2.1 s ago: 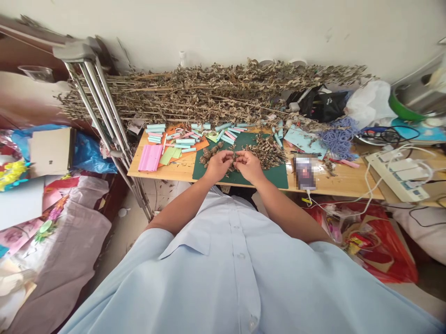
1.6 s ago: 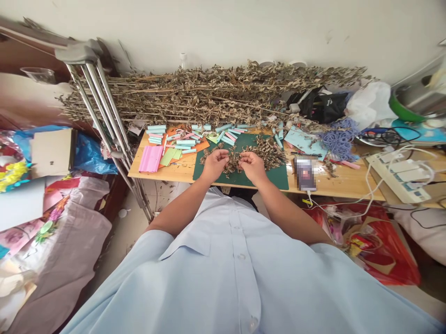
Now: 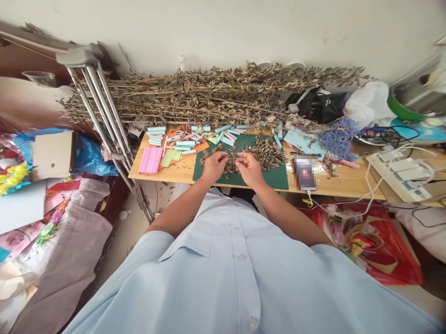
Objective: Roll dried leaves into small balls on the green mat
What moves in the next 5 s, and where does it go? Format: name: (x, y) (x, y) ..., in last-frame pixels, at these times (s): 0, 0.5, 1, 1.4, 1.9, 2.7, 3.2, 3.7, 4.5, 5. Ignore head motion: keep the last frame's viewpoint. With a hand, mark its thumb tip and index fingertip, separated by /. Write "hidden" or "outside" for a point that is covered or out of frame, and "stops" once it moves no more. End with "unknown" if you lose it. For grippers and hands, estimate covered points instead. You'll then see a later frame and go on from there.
dried leafy sprig: (235, 161) (233, 159) (233, 160) (233, 161) (234, 162) (232, 162) (233, 184) hidden hidden hidden
left hand: (227, 160)/(228, 155) (234, 160)/(231, 156) (232, 158)/(228, 156) (233, 159)/(228, 157) (229, 156)/(224, 154) (229, 158)/(225, 155) (226, 159)/(223, 156) (225, 160)/(226, 157) (227, 171)/(229, 170) (228, 172)/(229, 171)
right hand: (236, 163)/(237, 155) (234, 166)/(235, 155) (235, 163)/(237, 155) (235, 165)/(235, 155) (234, 163)/(237, 156) (233, 162)/(235, 156) (234, 187)/(233, 181) (238, 190)/(234, 190) (241, 155)/(241, 150) (249, 149)/(249, 142)

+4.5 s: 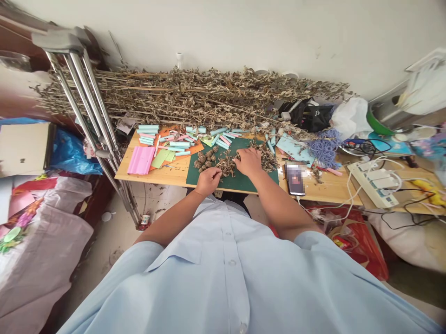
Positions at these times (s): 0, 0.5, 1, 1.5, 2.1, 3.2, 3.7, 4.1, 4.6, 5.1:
dried leafy sprig: hidden (243, 154) (230, 161) stops
left hand: (222, 175)/(224, 174) (222, 176)/(224, 175) (228, 162)/(227, 163) (228, 163)/(226, 163) (230, 167)/(227, 163) (228, 166)/(225, 162) (223, 162)/(219, 159) (224, 165)/(221, 162) (227, 166)/(224, 162) (223, 165)/(222, 161)
right hand: (236, 159)/(236, 154) (244, 154)/(244, 147) (232, 165)/(230, 154) (232, 163)/(232, 159) (235, 166)/(234, 159) (228, 168)/(228, 162) (231, 164)/(232, 159) stops

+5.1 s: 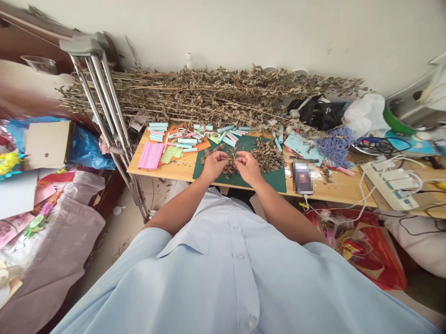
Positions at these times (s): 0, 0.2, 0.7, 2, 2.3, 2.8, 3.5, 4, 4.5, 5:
dried leafy sprig: hidden hidden hidden hidden hidden hidden (252, 158) (253, 160) (246, 161) (239, 160)
left hand: (228, 161)/(228, 158) (228, 162)/(229, 160) (231, 160)/(230, 164) (232, 163)/(229, 167) (232, 163)/(229, 166) (230, 161)/(227, 166) (228, 190)/(230, 194) (231, 188)/(230, 190) (239, 169)/(238, 167) (241, 163)/(239, 161)
right hand: (235, 162)/(236, 154) (234, 162)/(236, 154) (232, 166)/(233, 157) (233, 162)/(237, 152) (234, 161)/(237, 152) (236, 158)/(237, 156) (252, 161)/(252, 157) (255, 162)/(253, 160) (250, 157)/(252, 153) (239, 163)/(240, 158)

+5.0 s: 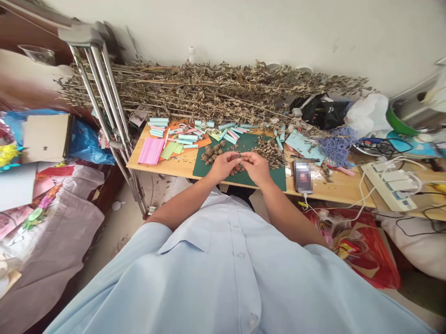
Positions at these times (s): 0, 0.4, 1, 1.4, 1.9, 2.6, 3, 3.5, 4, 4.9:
left hand: (242, 160)/(240, 158) (237, 160)/(234, 162) (232, 160)/(229, 159) (230, 163)/(228, 164) (235, 164)/(233, 170) (231, 193)/(233, 193) (233, 179)/(233, 179) (229, 168)/(228, 170) (227, 168)/(227, 170) (239, 158)/(236, 163)
right hand: (239, 161)/(240, 156) (241, 159)/(242, 155) (242, 158)/(244, 155) (239, 158)/(241, 155) (237, 158)/(239, 155) (250, 158)/(252, 155) (246, 155)/(247, 149) (242, 160)/(241, 155) (251, 168)/(248, 162) (244, 164)/(244, 153)

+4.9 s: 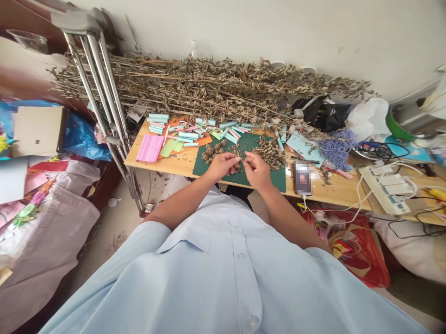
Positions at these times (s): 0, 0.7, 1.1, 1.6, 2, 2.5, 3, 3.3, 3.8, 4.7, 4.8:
left hand: (240, 159)/(237, 163) (237, 160)/(233, 166) (236, 162)/(233, 165) (237, 161)/(233, 165) (234, 162)/(232, 165) (232, 160)/(227, 165) (230, 168)/(228, 172) stops
right hand: (245, 164)/(245, 153) (241, 159)/(241, 153) (243, 156)/(244, 151) (238, 162)/(238, 153) (241, 159)/(244, 152) (245, 156)/(244, 155) (259, 159)/(256, 156) (247, 155)/(244, 151) (241, 153)/(234, 149) (244, 151)/(240, 143) (246, 150)/(243, 141)

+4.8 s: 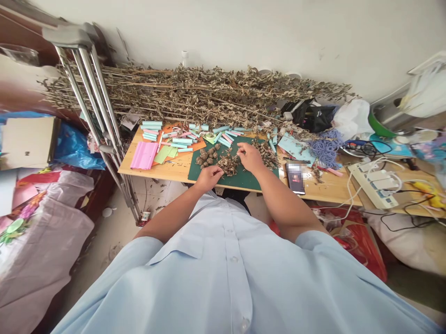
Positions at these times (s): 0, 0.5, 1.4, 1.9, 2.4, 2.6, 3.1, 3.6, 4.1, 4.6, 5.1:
dried leafy sprig: (236, 156) (231, 157) (231, 158) (232, 162) (229, 174) hidden hidden hidden hidden hidden hidden
left hand: (224, 172)/(223, 175) (228, 161)/(228, 160) (230, 162)/(229, 160) (232, 164)/(228, 167) (227, 164)/(227, 162) (225, 161)/(226, 158) (223, 168)/(224, 170) stops
right hand: (240, 153)/(236, 145) (236, 156)/(233, 146) (236, 155)/(237, 147) (236, 157)/(236, 151) (233, 181)/(228, 175) (228, 191)/(225, 189) (249, 173)/(250, 168) (258, 160)/(255, 160) (249, 162)/(247, 162) (245, 159)/(248, 150) (258, 153)/(256, 154)

